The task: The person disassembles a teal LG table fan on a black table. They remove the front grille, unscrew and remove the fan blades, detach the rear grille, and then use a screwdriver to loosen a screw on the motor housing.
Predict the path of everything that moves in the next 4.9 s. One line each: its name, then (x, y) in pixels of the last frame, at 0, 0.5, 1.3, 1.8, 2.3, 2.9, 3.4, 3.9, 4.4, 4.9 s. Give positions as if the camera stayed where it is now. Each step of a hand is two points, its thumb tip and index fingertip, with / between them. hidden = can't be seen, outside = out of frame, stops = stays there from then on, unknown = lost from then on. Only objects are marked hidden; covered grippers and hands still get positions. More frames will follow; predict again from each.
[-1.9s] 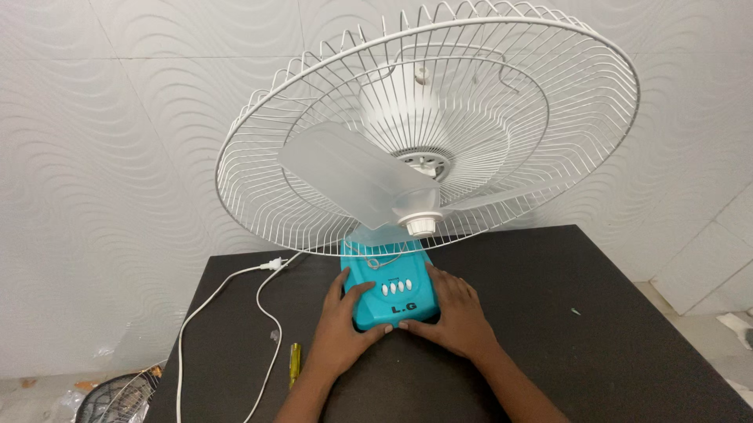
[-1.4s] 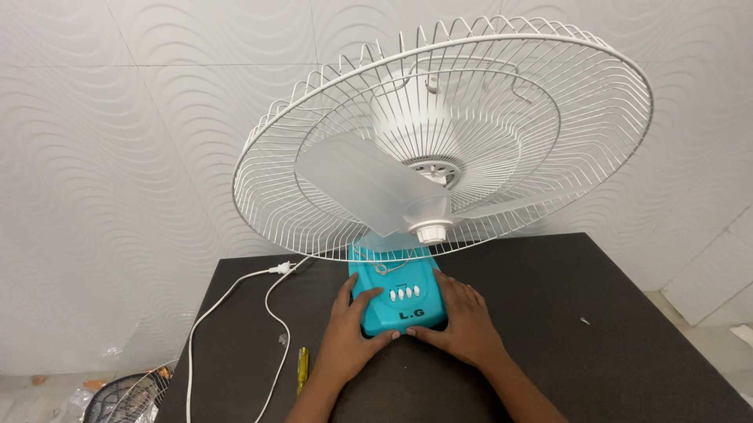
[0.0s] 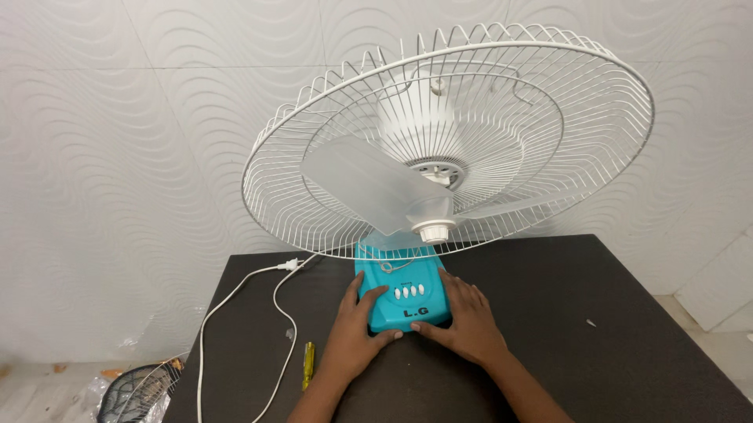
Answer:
yellow-handled screwdriver: (308, 367) (308, 367) (396, 302) (407, 325) (407, 326) (417, 295) (419, 294) (418, 294) (435, 284) (495, 258)
left hand: (403, 336)/(387, 285) (338, 349)/(318, 328) (380, 276)/(383, 276) (391, 293)/(391, 294) (389, 302)/(395, 298) (408, 331)/(405, 295) (406, 330)/(403, 297) (404, 329)/(400, 298) (406, 329)/(381, 281) (320, 261)/(273, 246)
right hand: (412, 328)/(444, 271) (412, 325)/(444, 272) (392, 335)/(398, 290) (399, 328)/(392, 305) (398, 326)/(392, 305) (415, 303)/(408, 279) (416, 301)/(410, 279) (414, 302)/(409, 280) (432, 283)/(425, 276) (471, 250)/(476, 251)

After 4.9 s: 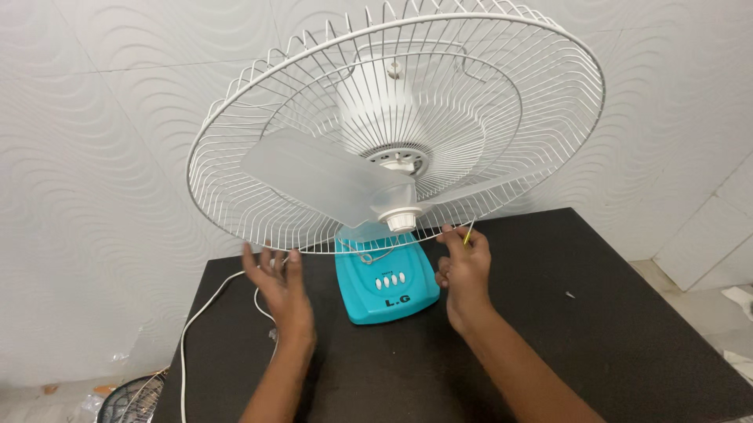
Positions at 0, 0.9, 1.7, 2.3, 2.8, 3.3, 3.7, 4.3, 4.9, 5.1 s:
teal table fan with white wire grille: (392, 174) (396, 176) (393, 178) (393, 179) (392, 179) (389, 185) (391, 184) (365, 175) (375, 186) (376, 182)
yellow-handled screwdriver: (468, 235) (449, 237) (438, 239) (436, 233) (416, 221) (436, 273) (435, 238) (464, 156) (450, 236) (466, 240)
left hand: (295, 252)/(247, 241) (337, 224)/(318, 212) (381, 216)/(376, 212) (380, 214)/(372, 212) (380, 217)/(373, 210) (345, 241)/(313, 217) (204, 201)/(245, 185) (201, 242)/(248, 223) (217, 258)/(268, 248) (216, 259)/(265, 251)
right hand: (447, 230)/(453, 230) (400, 228)/(417, 221) (397, 227)/(398, 233) (396, 218)/(403, 234) (402, 218)/(397, 250) (399, 263)/(410, 274) (419, 229)/(420, 211) (439, 140)/(427, 153) (431, 224)/(423, 228) (443, 227)/(442, 226)

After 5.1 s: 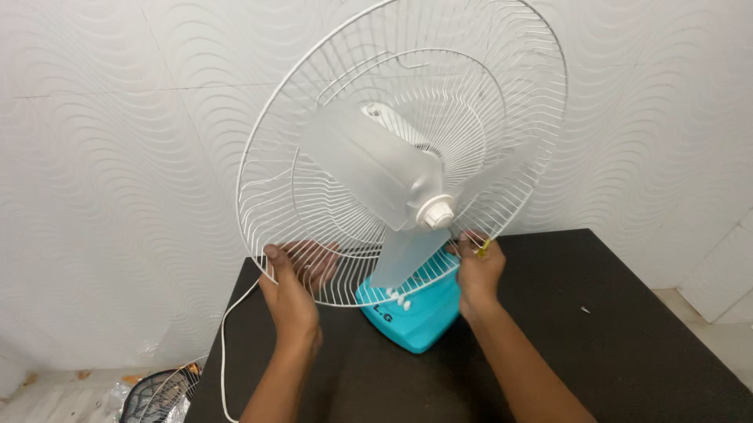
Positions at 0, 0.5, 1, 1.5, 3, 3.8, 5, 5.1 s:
teal table fan with white wire grille: (406, 188) (405, 213) (401, 248) (407, 249) (392, 247) stops
yellow-handled screwdriver: (484, 247) (509, 193) (473, 191) (446, 203) (387, 265) (370, 260) (362, 247) (360, 250)
white round blade cap: (438, 213) (438, 213) (438, 213) (438, 213) (359, 240) (357, 241) hidden hidden
translucent three-blade propeller: (426, 200) (426, 200) (426, 200) (426, 200) (353, 243) (353, 243) (363, 244) (363, 243)
left hand: (270, 247)/(305, 245) (305, 286)/(336, 284) (318, 333)/(317, 326) (344, 347)/(327, 331) (343, 299)/(351, 272) (346, 299)/(350, 275) (330, 275)/(333, 233) (332, 277)/(332, 235)
right hand: (462, 234)/(461, 234) (487, 190)/(489, 196) (458, 196)/(465, 198) (433, 209)/(443, 197) (359, 262)/(378, 240) (355, 258)/(375, 235) (354, 237)/(380, 248) (355, 240)/(383, 248)

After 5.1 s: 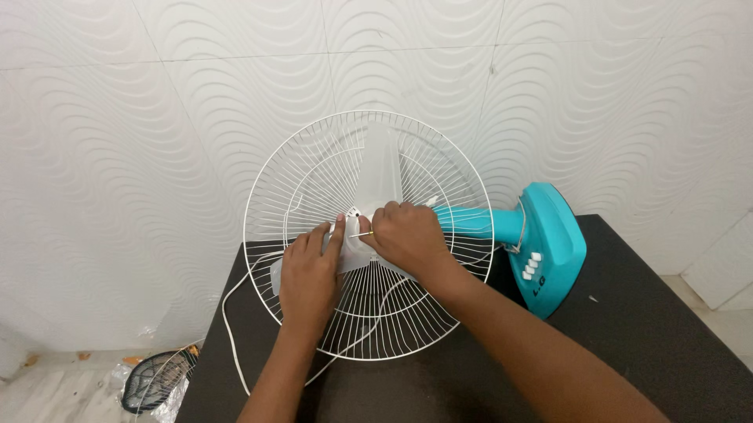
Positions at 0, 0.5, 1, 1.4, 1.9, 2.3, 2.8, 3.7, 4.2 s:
yellow-handled screwdriver: (368, 234) (373, 243) (367, 222) (367, 228) (368, 222) (367, 223) (405, 249) (394, 249) (406, 249)
left hand: (339, 261)/(339, 217) (339, 271)/(339, 222) (341, 272)/(332, 231) (345, 273)/(330, 232) (343, 274)/(330, 233) (342, 274)/(331, 235) (381, 264)/(359, 223) (388, 265)/(362, 239) (388, 268)/(361, 238)
right hand: (364, 222)/(393, 232) (359, 235)/(390, 225) (363, 215)/(382, 234) (358, 228)/(385, 234) (349, 231)/(386, 227) (357, 213)/(382, 235) (371, 242)/(378, 211) (380, 241)/(372, 216) (373, 241)/(384, 225)

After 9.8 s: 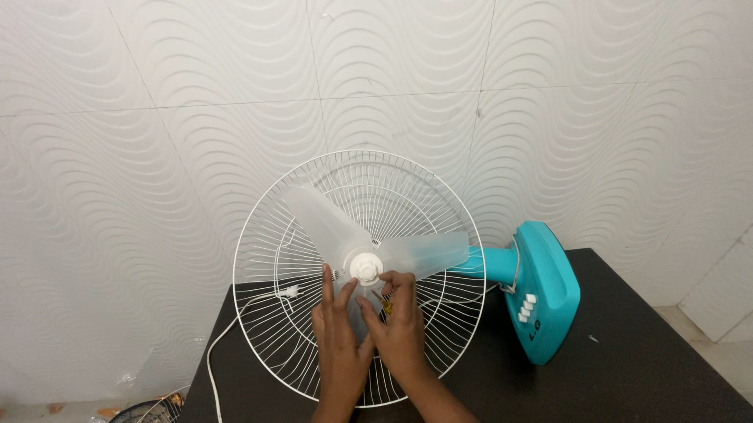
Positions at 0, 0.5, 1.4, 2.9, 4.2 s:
yellow-handled screwdriver: (386, 305) (385, 307) (384, 308) (383, 309) (395, 321)
white round blade cap: (366, 268) (365, 269) (364, 269) (364, 268) (396, 287)
right hand: (359, 299)/(384, 271) (357, 298)/(383, 270) (359, 300)/(380, 280) (360, 302)/(379, 268) (406, 286)/(390, 293)

